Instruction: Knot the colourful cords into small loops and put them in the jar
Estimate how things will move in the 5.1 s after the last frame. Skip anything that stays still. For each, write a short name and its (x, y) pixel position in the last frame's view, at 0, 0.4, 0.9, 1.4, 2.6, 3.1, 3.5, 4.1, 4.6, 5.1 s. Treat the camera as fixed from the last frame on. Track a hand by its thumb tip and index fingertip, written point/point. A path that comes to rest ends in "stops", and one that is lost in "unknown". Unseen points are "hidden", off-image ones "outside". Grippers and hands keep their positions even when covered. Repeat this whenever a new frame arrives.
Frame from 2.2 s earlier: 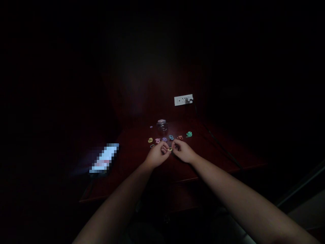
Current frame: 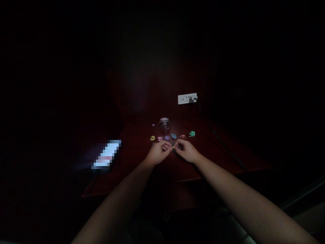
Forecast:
yellow cord loop: (173, 147) (173, 147) (173, 148) (173, 148) (195, 133) (185, 133) (157, 135) (153, 138) stops
left hand: (172, 150)/(172, 149) (171, 148)/(171, 149) (173, 150)/(172, 150) (172, 149)/(171, 150) (170, 148)/(169, 149) (170, 149)/(170, 150) (145, 139)/(147, 141) (141, 137)/(144, 140) (143, 134)/(144, 133) (153, 127)/(154, 124)
right hand: (175, 149)/(175, 149) (174, 148)/(176, 149) (174, 149)/(176, 150) (174, 150)/(175, 150) (198, 134)/(197, 135) (188, 135)/(187, 136) (161, 134)/(161, 136) (158, 133)/(158, 134) (162, 158)/(164, 158) (163, 156)/(168, 155)

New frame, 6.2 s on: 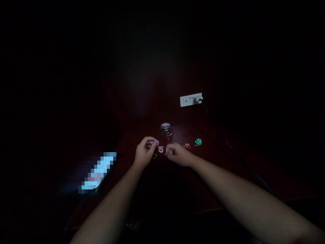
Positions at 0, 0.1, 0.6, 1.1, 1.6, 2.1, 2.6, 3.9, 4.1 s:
purple cord loop: (157, 143) (160, 144) (165, 146) (164, 147) (166, 149) stops
left hand: (157, 142)/(155, 141) (160, 144)/(159, 143) (165, 149)/(165, 147) (165, 149)/(166, 148) (166, 151)/(167, 151) (167, 151)/(168, 152) (167, 151)/(167, 150) stops
right hand: (165, 155)/(169, 157) (164, 151)/(166, 151) (167, 148)/(168, 149) (168, 150)/(170, 151) (170, 150)/(171, 151) (170, 152)/(172, 152) (170, 151)/(171, 150) stops

